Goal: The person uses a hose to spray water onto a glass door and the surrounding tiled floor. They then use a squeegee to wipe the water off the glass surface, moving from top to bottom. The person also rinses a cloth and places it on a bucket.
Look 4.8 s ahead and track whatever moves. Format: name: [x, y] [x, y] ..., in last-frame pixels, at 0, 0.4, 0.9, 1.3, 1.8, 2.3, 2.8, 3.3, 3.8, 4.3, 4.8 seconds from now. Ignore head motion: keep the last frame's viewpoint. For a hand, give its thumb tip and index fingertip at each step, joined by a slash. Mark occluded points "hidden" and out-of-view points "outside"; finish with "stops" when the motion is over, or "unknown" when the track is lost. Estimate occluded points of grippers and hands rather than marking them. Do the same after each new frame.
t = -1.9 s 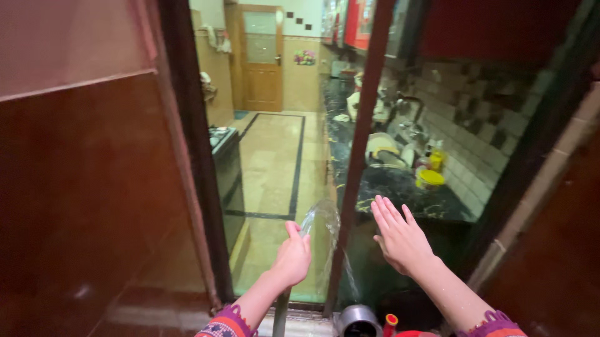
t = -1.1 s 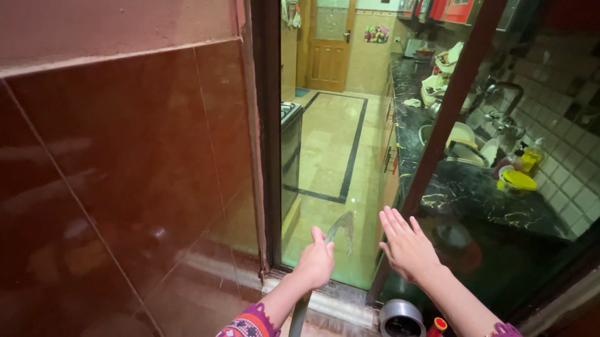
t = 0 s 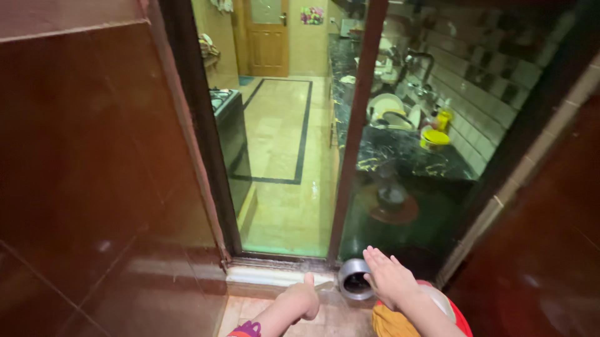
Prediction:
left hand: [302, 310]/[303, 270] outside/[329, 321] outside outside outside outside outside outside outside outside outside
right hand: [367, 276]/[368, 252] [400, 330]/[399, 304] outside outside outside outside outside outside unknown

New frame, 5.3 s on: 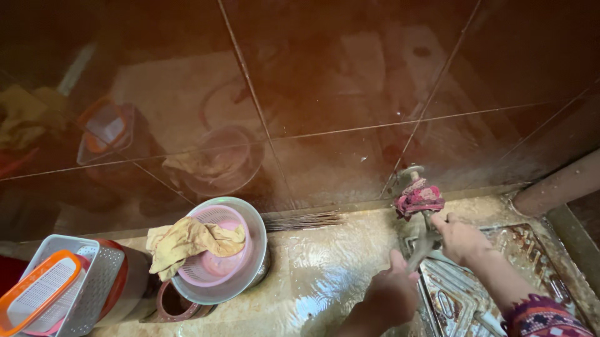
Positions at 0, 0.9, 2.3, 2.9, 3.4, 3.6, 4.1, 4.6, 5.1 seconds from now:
grey-green water hose: [394, 292] [393, 300] [391, 302] [389, 300] [389, 300] [388, 299] [387, 302] [393, 306] outside
round metal tap knob: [441, 230] [446, 231] [447, 233] [445, 232] [446, 236] [446, 232] [450, 235] [447, 234] [454, 246]
left hand: [414, 278]/[401, 263] [413, 282]/[401, 272] [410, 279]/[395, 266] [407, 278]/[396, 266] [401, 272]/[380, 258] [399, 273]/[384, 257] [400, 281]/[382, 265] [404, 282]/[392, 276] [394, 276]/[391, 261]
right hand: [439, 242]/[438, 219] [437, 228]/[456, 228] [437, 233]/[458, 227] [432, 229]/[459, 228] [437, 228]/[455, 228] [438, 221]/[463, 222] [444, 221]/[464, 236] [432, 235]/[447, 220] [410, 266]/[408, 237]

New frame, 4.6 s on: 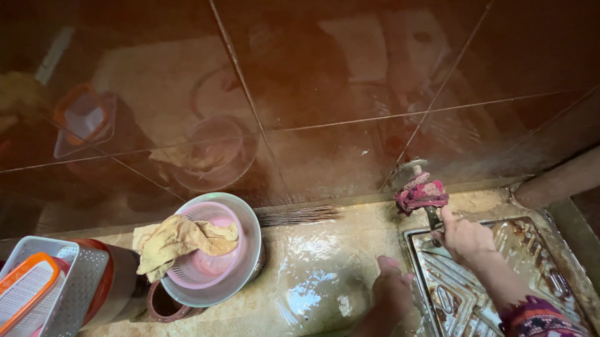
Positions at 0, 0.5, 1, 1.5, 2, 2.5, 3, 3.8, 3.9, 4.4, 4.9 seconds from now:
grey-green water hose: [390, 300] [326, 333] outside outside outside hidden hidden hidden hidden hidden hidden
round metal tap knob: [449, 229] [458, 243] [458, 243] [458, 243] hidden hidden hidden hidden hidden hidden hidden
left hand: [402, 276]/[391, 271] [392, 270]/[389, 256] [375, 259]/[366, 221] [246, 265]/[227, 227] [48, 311]/[27, 277] outside outside outside outside outside outside
right hand: [432, 230]/[448, 214] [410, 262]/[409, 232] [376, 257]/[375, 217] [258, 258]/[244, 208] [79, 299]/[47, 249] [23, 323]/[18, 283] [54, 310]/[59, 281] [44, 309]/[61, 295] [37, 315]/[50, 310] outside outside

